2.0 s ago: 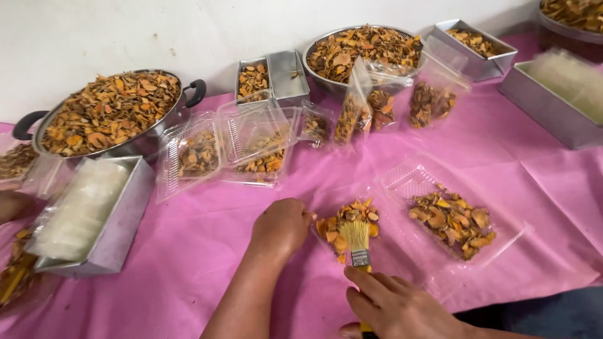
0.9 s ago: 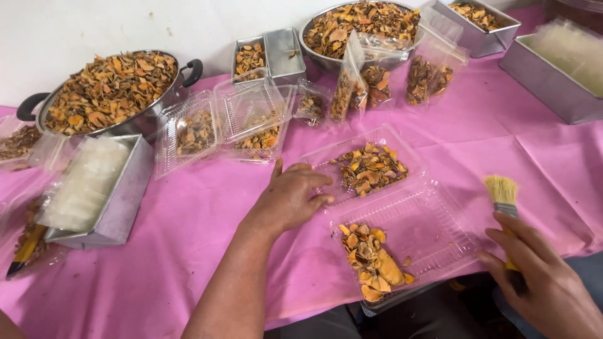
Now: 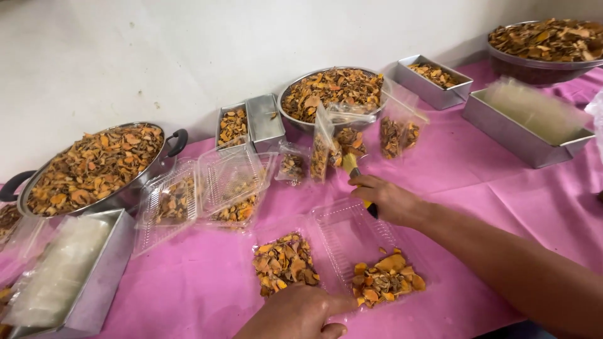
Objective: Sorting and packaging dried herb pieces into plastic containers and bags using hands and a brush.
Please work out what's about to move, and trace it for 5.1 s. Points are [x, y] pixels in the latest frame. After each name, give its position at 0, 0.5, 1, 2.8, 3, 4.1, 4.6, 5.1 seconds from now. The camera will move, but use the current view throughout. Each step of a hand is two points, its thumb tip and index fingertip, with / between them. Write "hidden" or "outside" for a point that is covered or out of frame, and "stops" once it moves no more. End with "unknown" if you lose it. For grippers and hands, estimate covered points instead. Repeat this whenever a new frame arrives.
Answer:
yellow-handled brush: [361, 186] [376, 229] [387, 233] [394, 218] stops
clear plastic tray of larger herb slices: [367, 250] [361, 252] [362, 266] stops
clear zip bag: hidden hidden hidden hidden hidden [327, 205] [344, 222] [347, 233]
left hand: [337, 326]/[359, 310] [330, 323]/[352, 317] [332, 331]/[349, 317] [289, 246]/[305, 224] [302, 241]/[304, 211] [384, 275]/[300, 153] [379, 270]/[318, 162] [382, 282]/[321, 170]
right hand: [373, 202]/[351, 199] [402, 237]/[373, 250] [425, 232]/[386, 235] outside unknown

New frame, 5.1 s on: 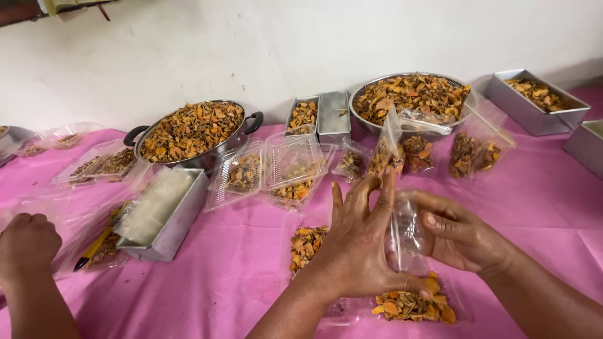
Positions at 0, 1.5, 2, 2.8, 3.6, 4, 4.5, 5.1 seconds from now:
clear zip bag: [403, 235] [426, 204] [401, 209] [385, 238] [343, 236] [334, 238] [348, 236] [363, 229]
left hand: [431, 292]/[390, 167] [406, 265]/[357, 151] [338, 213]/[341, 166] [381, 273]/[372, 203] [352, 253]/[360, 196] [345, 265]/[355, 197] [382, 261]/[376, 199] [397, 260]/[383, 194]
right hand: [422, 222]/[392, 199] [461, 185]/[440, 183] [423, 204]/[403, 183] [388, 247]/[372, 219] [403, 293]/[362, 291] [398, 274]/[386, 278] [408, 232]/[395, 216] [409, 230]/[401, 213]

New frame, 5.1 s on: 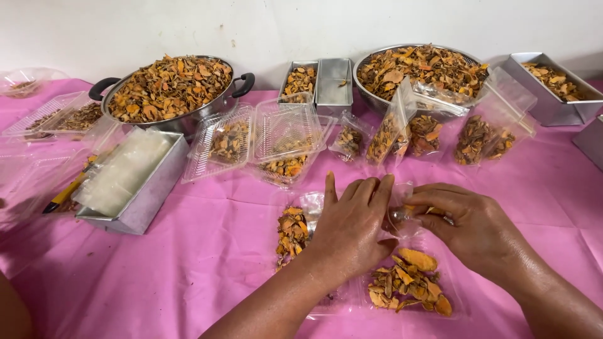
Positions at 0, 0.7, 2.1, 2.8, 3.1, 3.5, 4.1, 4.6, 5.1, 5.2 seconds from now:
clear zip bag: [363, 215] [401, 204] [356, 222] [339, 159] [377, 183] [329, 213] [379, 218] [368, 176] [381, 184] [399, 192]
left hand: [397, 250]/[389, 178] [421, 243]/[400, 158] [365, 245]/[384, 186] [368, 184]/[314, 110] [372, 213]/[360, 142] [327, 241]/[361, 171] [397, 245]/[391, 178] [386, 188]/[352, 128] [394, 199]/[360, 126] [416, 222]/[379, 139]
right hand: [413, 219]/[406, 200] [452, 188]/[446, 185] [402, 219]/[405, 208] [398, 293]/[368, 261] [388, 274]/[372, 267] [416, 237]/[401, 227] [425, 214]/[412, 198] [448, 198]/[435, 185] [437, 251]/[405, 159] [393, 271]/[389, 173]

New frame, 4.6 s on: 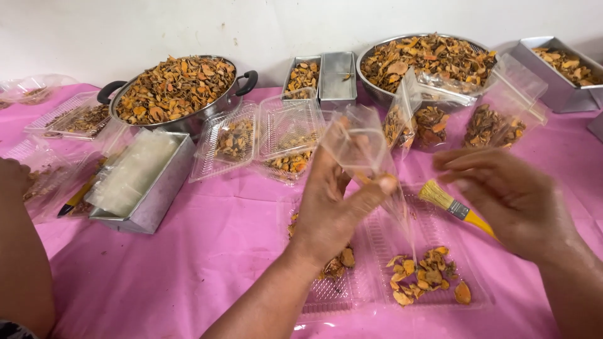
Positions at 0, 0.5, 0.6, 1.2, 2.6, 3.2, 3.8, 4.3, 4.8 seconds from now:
clear zip bag: [372, 169] [386, 177] [404, 184] [402, 189] [432, 158] [437, 164] [426, 174] [427, 164] [416, 168]
left hand: [390, 182]/[355, 122] [399, 192]/[362, 120] [422, 215]/[383, 132] [421, 206]/[365, 129] [380, 176]/[382, 155] [385, 184]/[390, 172] [378, 180]/[382, 175] [375, 175]/[379, 172] [380, 181]/[384, 180]
right hand: [455, 189]/[441, 177] [444, 244]/[410, 151] [400, 265]/[394, 166] [401, 256]/[398, 172] [455, 176]/[432, 147] [465, 182]/[439, 160] [422, 190]/[412, 188] [440, 179]/[429, 170] [428, 186]/[421, 175]

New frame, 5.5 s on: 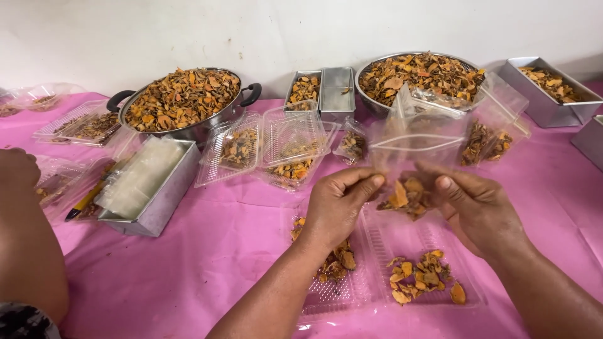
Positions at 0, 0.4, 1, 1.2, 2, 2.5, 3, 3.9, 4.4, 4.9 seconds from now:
clear zip bag: [413, 174] [412, 178] [415, 179] [410, 185] [404, 200] [401, 204] [351, 220] [390, 211] [387, 198] [386, 192]
left hand: [382, 184]/[384, 176] [386, 192]/[389, 181] [381, 187]/[382, 178] [379, 182]/[381, 171] [435, 229]/[365, 147] [387, 232]/[389, 155] [355, 248]/[393, 176] [402, 247]/[396, 159] [392, 220]/[377, 139] [384, 216]/[376, 136]
right hand: [433, 188]/[421, 169] [430, 189]/[423, 187] [418, 194]/[411, 198] [420, 197]/[415, 191] [392, 234]/[382, 210] [395, 303]/[369, 260] [407, 288]/[429, 281] [416, 203]/[408, 185] [423, 225]/[416, 217] [405, 263]/[388, 244]

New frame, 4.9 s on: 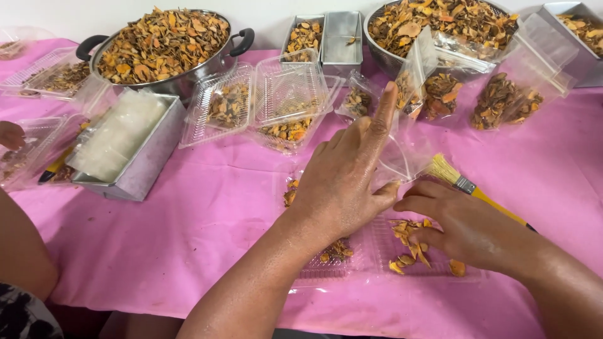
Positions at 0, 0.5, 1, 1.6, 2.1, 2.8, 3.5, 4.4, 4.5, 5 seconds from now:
clear zip bag: [396, 160] [397, 171] [387, 176] [413, 182] [401, 164] [395, 178] [396, 181] stops
left hand: [391, 187]/[390, 91] [391, 195]/[405, 104] [387, 201]/[412, 115] [415, 206]/[415, 109] [381, 182]/[398, 94] [383, 194]/[409, 111] [386, 201]/[416, 118] [387, 195]/[419, 120] [390, 201]/[420, 121] [391, 204]/[419, 122]
right hand: [408, 237]/[391, 216] [401, 255]/[384, 237] [446, 196]/[437, 185] [452, 173]/[446, 153] [401, 245]/[383, 220] [446, 265]/[467, 276] [451, 241]/[459, 248] [416, 246]/[399, 219] [415, 242]/[397, 228] [413, 240]/[409, 249]

